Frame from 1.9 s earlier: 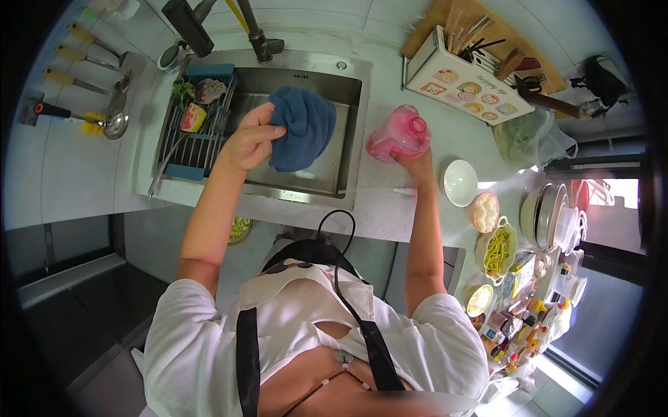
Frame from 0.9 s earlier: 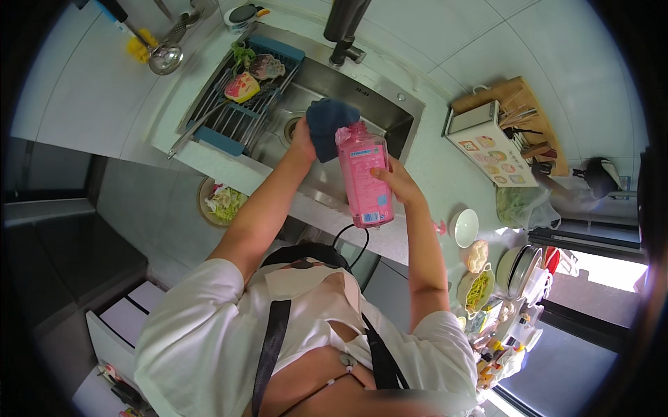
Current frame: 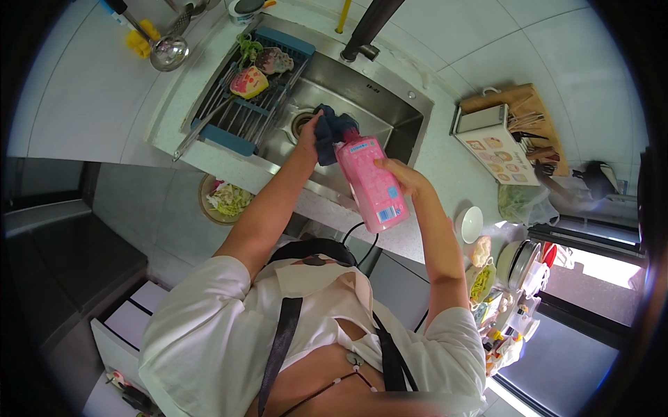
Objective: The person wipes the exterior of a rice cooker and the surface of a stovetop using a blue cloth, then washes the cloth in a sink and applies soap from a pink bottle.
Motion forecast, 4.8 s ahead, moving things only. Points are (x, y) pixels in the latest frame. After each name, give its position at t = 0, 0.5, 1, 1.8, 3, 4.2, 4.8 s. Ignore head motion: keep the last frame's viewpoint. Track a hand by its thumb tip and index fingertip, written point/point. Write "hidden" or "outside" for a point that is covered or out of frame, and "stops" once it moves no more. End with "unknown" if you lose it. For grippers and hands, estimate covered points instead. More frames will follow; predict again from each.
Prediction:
blue cloth: (331, 131) (338, 128) (341, 128) (337, 130) (338, 150) stops
pink soap bottle: (371, 182) (372, 191) (375, 192) (379, 189) (381, 218) (382, 211) (395, 186)
left hand: (323, 110)/(335, 115) (326, 111)/(346, 113) (331, 113)/(343, 114) (340, 113)/(333, 116) (325, 142)/(325, 143) (321, 145)/(320, 145) (354, 143)/(356, 141)
right hand: (375, 162)/(364, 168) (378, 175)/(367, 170) (379, 171)/(369, 174) (388, 186)/(387, 172) (388, 211)/(382, 201) (389, 199)/(382, 197) (404, 194)/(408, 178)

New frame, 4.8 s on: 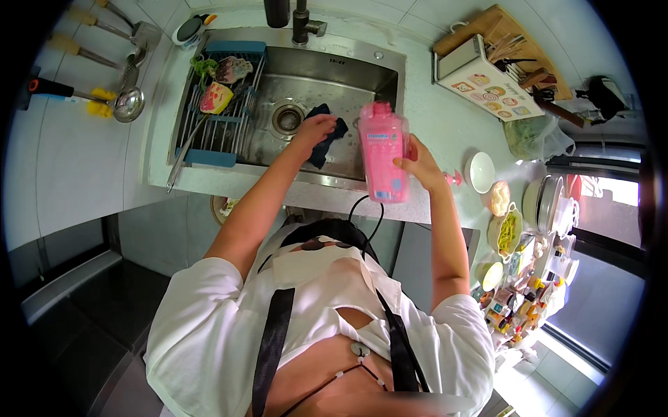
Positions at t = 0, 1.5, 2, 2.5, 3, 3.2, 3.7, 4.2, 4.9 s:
pink soap bottle: (384, 153) (429, 123) (429, 123) (429, 123) (429, 123) (429, 123) (437, 122) stops
pink pump cap with tube: (453, 178) (443, 172) (434, 165) (544, 174) (553, 137) (503, 111) (468, 119) stops
left hand: (333, 122)/(335, 119) (375, 175)/(373, 169) (373, 168)/(369, 164) (372, 156)/(368, 153) (377, 154)/(374, 152) (388, 148)/(385, 139) (441, 144)/(441, 102) (446, 143)/(447, 103) (445, 143)/(447, 103)
right hand: (394, 160)/(395, 142) (439, 170)/(450, 175) (430, 165)/(437, 172) (556, 170)/(550, 165) (557, 133)/(552, 128) (498, 106)/(498, 104) (456, 127)/(461, 113) stops

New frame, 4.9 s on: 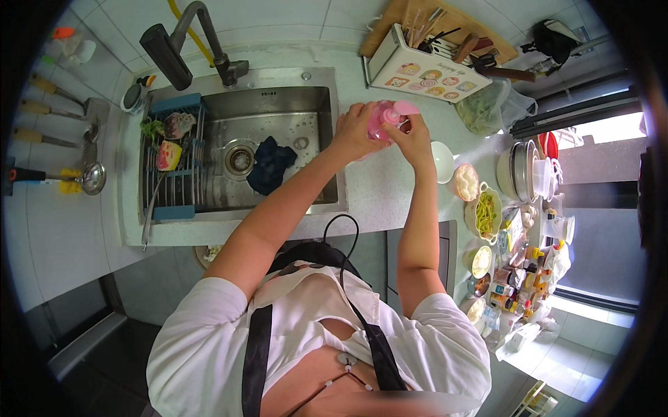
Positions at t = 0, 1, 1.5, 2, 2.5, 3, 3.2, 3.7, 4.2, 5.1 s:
pink soap bottle: (379, 122) (378, 123) (379, 123) (381, 126) (369, 118) (291, 60) (292, 53) (279, 116) (246, 137) (265, 141)
pink pump cap with tube: (399, 113) (400, 117) (400, 118) (405, 117) (393, 95) (301, 31) (318, 27) (340, 84) (302, 122) (292, 98)
left hand: (386, 145)/(377, 104) (385, 146)/(377, 104) (386, 147)/(379, 104) (387, 148)/(377, 107) (367, 137)/(348, 102) (265, 151)/(258, 145) (259, 152)/(253, 146) (228, 126)/(227, 112) (204, 133)/(209, 126) (228, 154)/(242, 150)
right hand: (387, 124)/(397, 111) (388, 130)/(392, 110) (387, 125)/(389, 108) (391, 114)/(391, 110) (382, 91)/(385, 92) (290, 28)/(301, 33) (306, 25)/(312, 34) (349, 73)/(344, 77) (313, 113)/(311, 120) (294, 88)/(291, 95)

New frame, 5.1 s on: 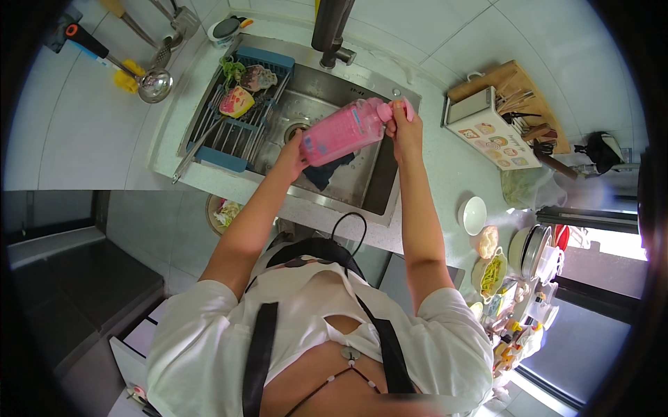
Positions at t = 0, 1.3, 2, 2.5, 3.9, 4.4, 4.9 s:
blue cloth: (326, 170) (326, 170) (312, 166) (343, 118) (337, 115) (316, 104) (328, 111)
pink soap bottle: (343, 132) (408, 62) stops
pink pump cap with tube: (398, 109) (430, 38) stops
left hand: (300, 128)/(311, 130) (299, 134)/(303, 133) (281, 148)/(285, 146) (301, 104)/(313, 110) (339, 88)/(345, 94) (319, 82)/(317, 81) (312, 77)/(320, 81)
right hand: (397, 101)/(391, 105) (405, 89)/(407, 85) (328, 169)/(330, 156) (370, 122)/(367, 101) (351, 90)/(353, 98) (384, 132)/(382, 127) (335, 135)/(350, 110)

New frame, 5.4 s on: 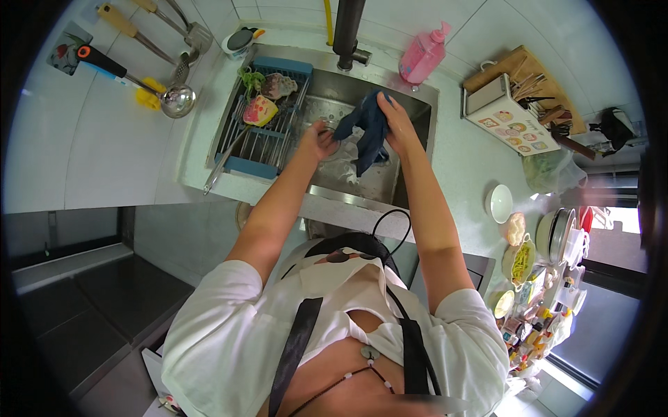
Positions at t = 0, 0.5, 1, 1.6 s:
blue cloth: (366, 129) (372, 121) (355, 123) (364, 115)
left hand: (319, 120)/(325, 124) (335, 105)/(358, 109) (326, 80)/(338, 86) (330, 101)/(356, 104)
right hand: (380, 96)/(372, 96) (406, 90)/(391, 90) (367, 146)/(369, 138) (383, 99)/(389, 86)

